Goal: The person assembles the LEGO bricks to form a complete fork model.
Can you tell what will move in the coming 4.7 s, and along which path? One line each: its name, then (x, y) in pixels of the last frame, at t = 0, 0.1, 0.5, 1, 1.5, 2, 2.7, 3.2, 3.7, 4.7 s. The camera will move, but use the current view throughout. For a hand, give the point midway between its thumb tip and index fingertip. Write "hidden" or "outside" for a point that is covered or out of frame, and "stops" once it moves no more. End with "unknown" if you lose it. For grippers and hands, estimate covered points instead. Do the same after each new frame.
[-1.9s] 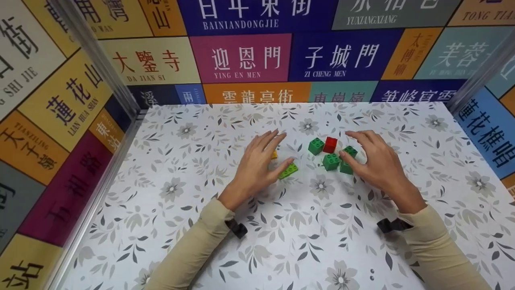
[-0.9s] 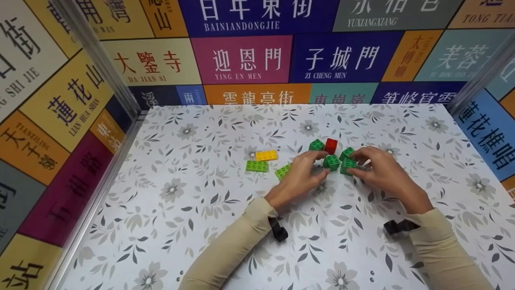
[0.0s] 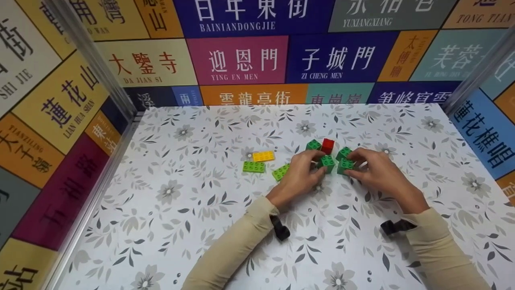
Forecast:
green square brick: (327, 164) (323, 166) (312, 177) (304, 178) (305, 178) (305, 180) (305, 179) (306, 179) (305, 180) (304, 176)
green square brick: (345, 167) (345, 167) (340, 167) (321, 166) (311, 168) (306, 170) (306, 170) (306, 170) (305, 171) (308, 164)
left hand: (331, 158) (328, 159) (315, 170) (308, 172) (308, 172) (307, 172) (307, 171) (307, 172) (304, 170) (285, 171)
right hand: (350, 162) (351, 163) (345, 163) (328, 162) (318, 165) (311, 167) (311, 168) (312, 168) (312, 169) (313, 163)

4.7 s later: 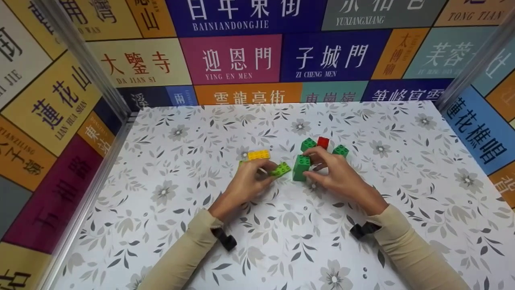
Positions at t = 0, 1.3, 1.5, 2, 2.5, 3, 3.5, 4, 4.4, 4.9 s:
green square brick: (299, 174) (279, 153) stops
green square brick: (303, 163) (280, 142) stops
lime green flat plate: (242, 164) (249, 167) (250, 166) (251, 167) (252, 167) (264, 176) (279, 186) stops
lime green flat plate: (281, 169) (281, 169) (281, 169) (278, 171) (279, 172) (288, 181) (302, 187) stops
left hand: (281, 170) (251, 162) (252, 162) (251, 163) (252, 164) (263, 173) (276, 184) stops
right hand: (308, 161) (287, 139) (290, 148) (289, 166) (289, 171) (298, 177) (312, 185) stops

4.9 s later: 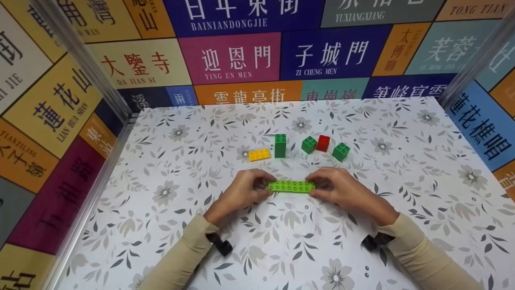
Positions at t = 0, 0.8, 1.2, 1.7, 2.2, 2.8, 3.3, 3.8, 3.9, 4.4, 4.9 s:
green square brick: (340, 151) (340, 152) (340, 150) (340, 151) (339, 152) (327, 157) (315, 173) (313, 179) (312, 180) stops
right hand: (313, 184) (345, 146) (347, 145) (348, 148) (346, 146) (334, 152) (323, 169) (321, 176) (320, 176) (320, 179) (319, 180)

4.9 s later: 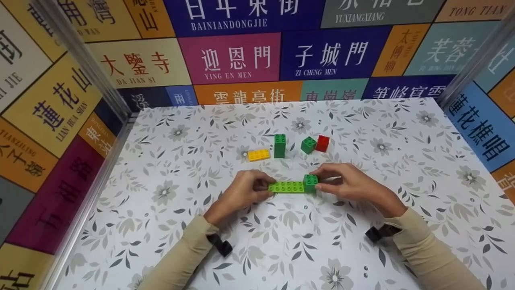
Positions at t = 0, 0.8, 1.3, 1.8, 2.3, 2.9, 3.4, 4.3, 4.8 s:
red square brick: (322, 143) (322, 143) (322, 143) (322, 143) (323, 143) (322, 143) (324, 142) (312, 138) (306, 149)
right hand: (318, 180) (318, 180) (321, 166) (330, 136) (327, 137) (330, 137) (331, 136) (320, 134) (313, 146)

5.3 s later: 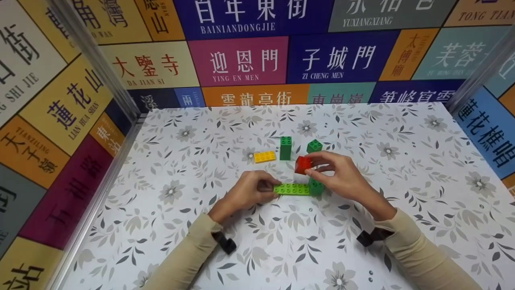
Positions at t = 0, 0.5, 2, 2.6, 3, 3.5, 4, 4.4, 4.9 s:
red square brick: (303, 165) (298, 177) (298, 184) stops
right hand: (310, 161) (304, 174) (303, 180) (304, 181) (304, 182) (303, 181) (303, 182) (305, 175) (320, 146)

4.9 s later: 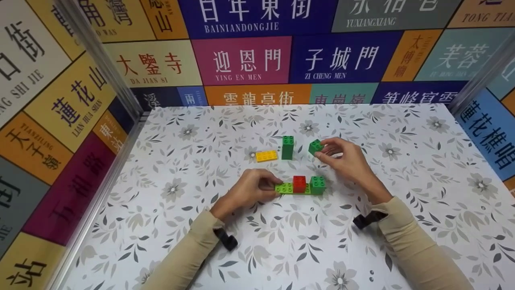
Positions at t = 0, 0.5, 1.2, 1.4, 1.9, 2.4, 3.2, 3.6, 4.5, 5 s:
green square brick: (315, 147) (316, 147) (317, 147) (317, 148) (308, 153) (292, 164) (283, 181) stops
right hand: (323, 146) (323, 140) (323, 141) (322, 142) (315, 148) (299, 159) (288, 176) stops

